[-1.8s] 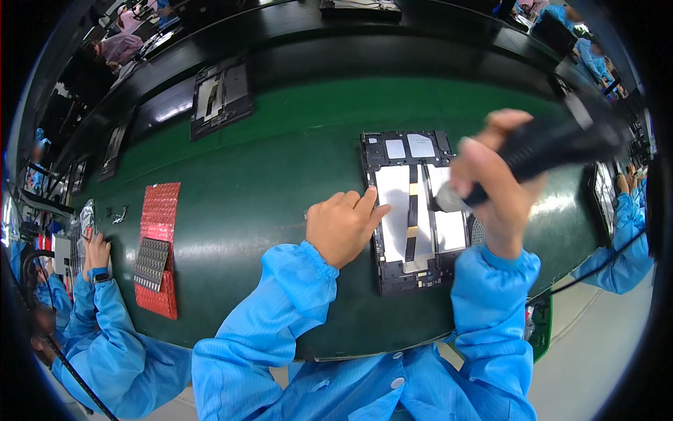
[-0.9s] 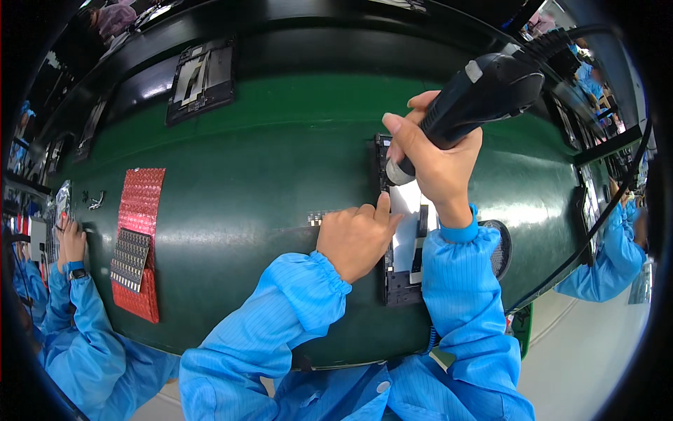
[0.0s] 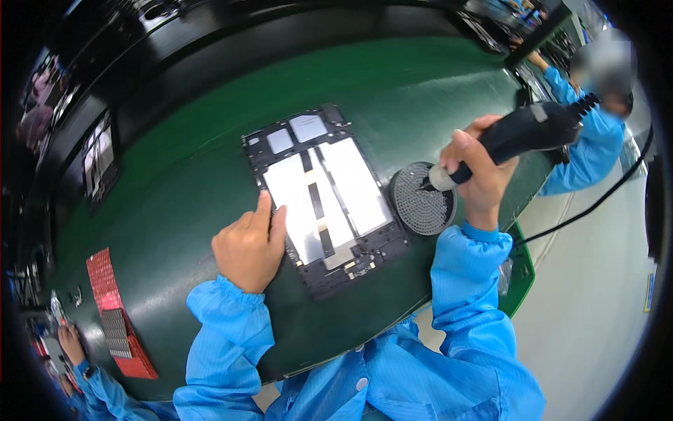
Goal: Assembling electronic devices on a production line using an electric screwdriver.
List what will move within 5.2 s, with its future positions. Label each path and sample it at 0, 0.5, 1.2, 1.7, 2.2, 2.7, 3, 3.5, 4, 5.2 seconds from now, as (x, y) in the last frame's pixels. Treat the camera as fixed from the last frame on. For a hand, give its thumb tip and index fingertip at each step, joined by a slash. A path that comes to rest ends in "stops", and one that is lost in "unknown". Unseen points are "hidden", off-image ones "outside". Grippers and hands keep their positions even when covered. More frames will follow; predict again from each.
black electric screwdriver: (510, 137) (485, 130) (486, 131) (397, 73) (283, 83) (285, 89) (301, 96) (289, 107) (354, 166) (259, 83)
open tablet assembly: (321, 200) (321, 200) (321, 200) (321, 200) (321, 200) (321, 200) (329, 208) (323, 154) (219, 79) hidden
left hand: (283, 213)/(270, 197) (275, 214)/(264, 197) (279, 215)/(268, 197) (291, 225)/(258, 194) (301, 222)/(267, 192) (303, 224)/(270, 194) (292, 226)/(271, 205) (313, 245)/(314, 223) (220, 126)/(216, 109) (314, 166)/(307, 177)
right hand: (457, 136)/(476, 120) (423, 137)/(440, 119) (422, 138)/(441, 121) (287, 114)/(308, 73) (220, 148)/(228, 113) (221, 156)/(229, 119) (222, 158)/(236, 128) (248, 148)/(281, 118) (312, 193)/(338, 181) (486, 406)/(485, 400)

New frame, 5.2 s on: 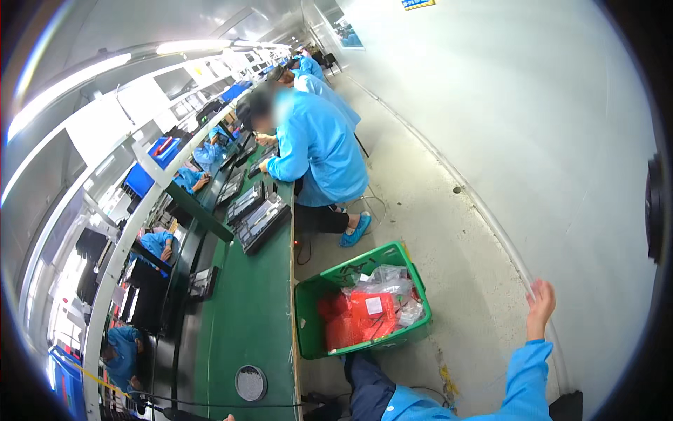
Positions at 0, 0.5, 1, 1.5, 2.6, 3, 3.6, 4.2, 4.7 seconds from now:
black electric screwdriver: (184, 416) (191, 419) outside (209, 414) (236, 408) (239, 402) (228, 408) (205, 411) (164, 402)
left hand: (229, 415)/(232, 420) (235, 418)/(230, 418) outside (240, 417)/(244, 418) (243, 416)/(247, 418) (245, 416)/(248, 418) (247, 415)/(245, 415) (244, 415)/(241, 413) (240, 415)/(235, 417)
right hand: (544, 280)/(540, 278) (387, 396)/(391, 385) (389, 371)/(393, 356) (328, 367)/(325, 352) (305, 314)/(309, 296) (305, 313)/(307, 297) (303, 318)/(304, 302) (290, 328)/(291, 315) (284, 334)/(283, 319)

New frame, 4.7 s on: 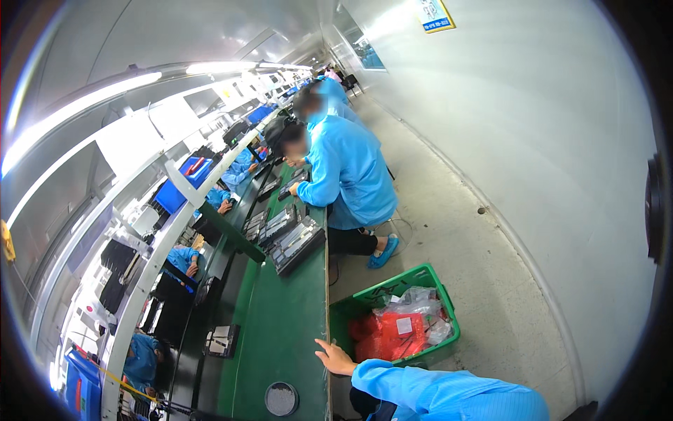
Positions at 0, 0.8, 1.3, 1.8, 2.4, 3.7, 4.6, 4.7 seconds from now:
black electric screwdriver: (187, 414) (210, 419) outside (266, 408) (250, 406) (248, 362) (243, 347) (237, 345)
open tablet assembly: (207, 292) (207, 292) (207, 292) (207, 292) (207, 292) (207, 292) outside outside
left hand: outside outside outside outside outside (256, 406)/(244, 402) outside outside
right hand: (317, 352)/(317, 339) (317, 354)/(316, 340) (323, 353)/(326, 334) outside/(224, 410) outside/(231, 415) (251, 364)/(244, 355) (246, 360)/(249, 350) (239, 365)/(239, 355)

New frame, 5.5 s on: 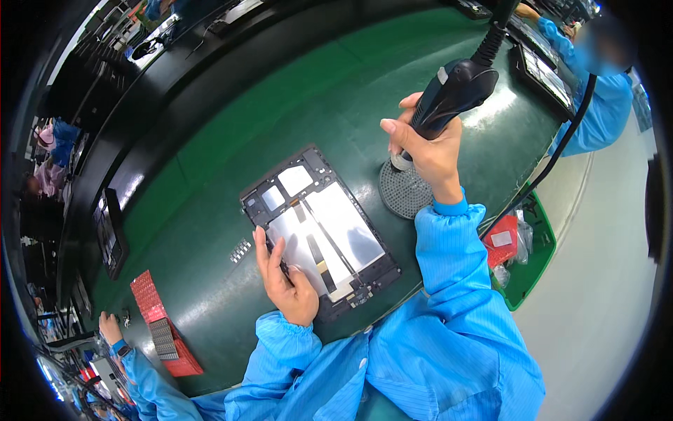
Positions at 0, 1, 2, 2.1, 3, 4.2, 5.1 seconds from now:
black electric screwdriver: (447, 103) (457, 114) (466, 120) (465, 123) (448, 133) (297, 173) (264, 189)
left hand: (290, 270)/(283, 240) (246, 262)/(234, 254) (241, 250)/(234, 240) (239, 248)/(234, 237) (236, 254)/(231, 253) (272, 244)/(271, 238) (279, 237)/(273, 241)
right hand: (386, 126)/(401, 104) (402, 122)/(419, 98) (424, 123)/(435, 100) (425, 124)/(437, 100) (384, 147)/(403, 113) (253, 226)/(250, 195) (226, 248)/(219, 215)

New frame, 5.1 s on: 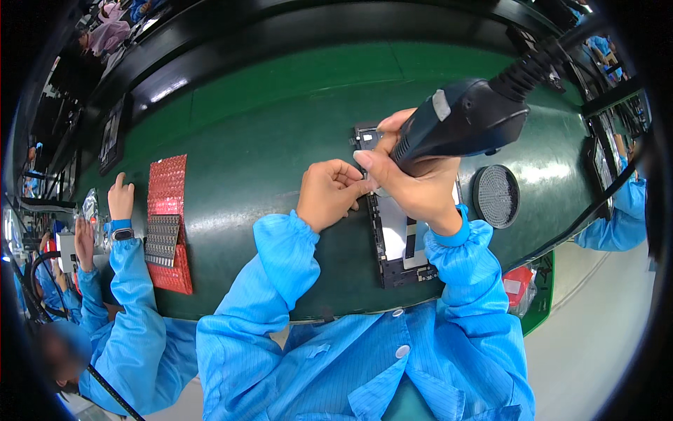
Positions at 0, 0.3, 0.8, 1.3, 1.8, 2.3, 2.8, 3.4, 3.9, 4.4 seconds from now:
black electric screwdriver: (452, 126) (442, 124) (441, 170) (571, 170) (551, 156) (568, 173) (452, 108) (444, 138) (545, 143) (508, 153)
open tablet assembly: (406, 207) (406, 207) (406, 207) (406, 207) (406, 207) (406, 207) (406, 207) (406, 207) (420, 200) (332, 40)
left hand: (371, 183)/(359, 185) (371, 183)/(359, 186) (367, 183)/(367, 180) (369, 187)/(358, 201) (366, 184)/(353, 203) (370, 197)/(366, 202) (373, 194)/(371, 199) (374, 195)/(370, 203) (420, 292)/(425, 274) (322, 87)/(322, 68)
right hand: (363, 158)/(381, 122) (355, 156)/(372, 124) (356, 180)/(363, 163) (531, 154)/(547, 144) (508, 145)/(520, 139) (517, 156)/(543, 136) (367, 140)/(386, 109) (355, 163)/(376, 132) (483, 121)/(512, 103) (463, 145)/(484, 131)

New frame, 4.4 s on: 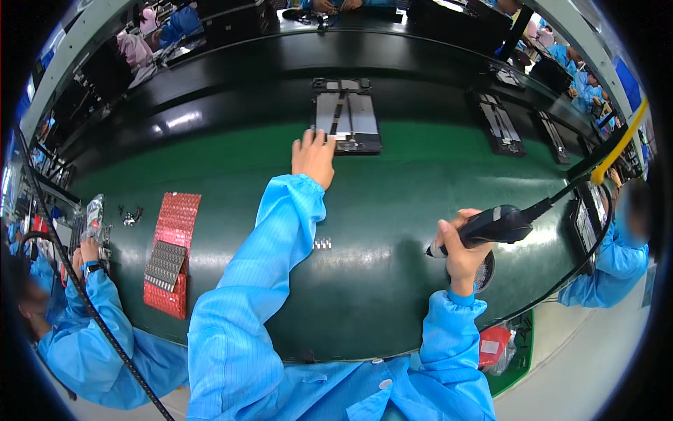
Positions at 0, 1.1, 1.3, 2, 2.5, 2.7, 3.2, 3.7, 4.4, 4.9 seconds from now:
black electric screwdriver: (484, 229) (484, 224) (485, 227) (486, 223) (454, 224) (426, 210) (420, 227) (419, 218) (546, 241) (531, 232)
open tablet assembly: (347, 116) (318, 118) stops
open tablet assembly: (498, 123) (498, 123) (498, 123) (498, 123) (498, 123) (498, 123) (498, 123) (471, 116) (408, 254) (407, 261)
left hand: (333, 158)/(335, 140) (316, 253)/(311, 238) (323, 259)/(316, 246) (319, 248)/(311, 244) (346, 234)/(341, 230) (363, 204)/(367, 196) (453, 158)/(453, 139) (423, 126)/(439, 112) (358, 323)/(378, 303) (380, 330)/(391, 318)
right hand: (445, 222)/(465, 211) (442, 220)/(462, 208) (445, 223)/(464, 210) (447, 218)/(464, 207) (422, 227)/(435, 224) (415, 225)/(432, 210) (417, 246)/(431, 223) (414, 239)/(424, 215) (511, 231)/(520, 230) (495, 227)/(508, 221)

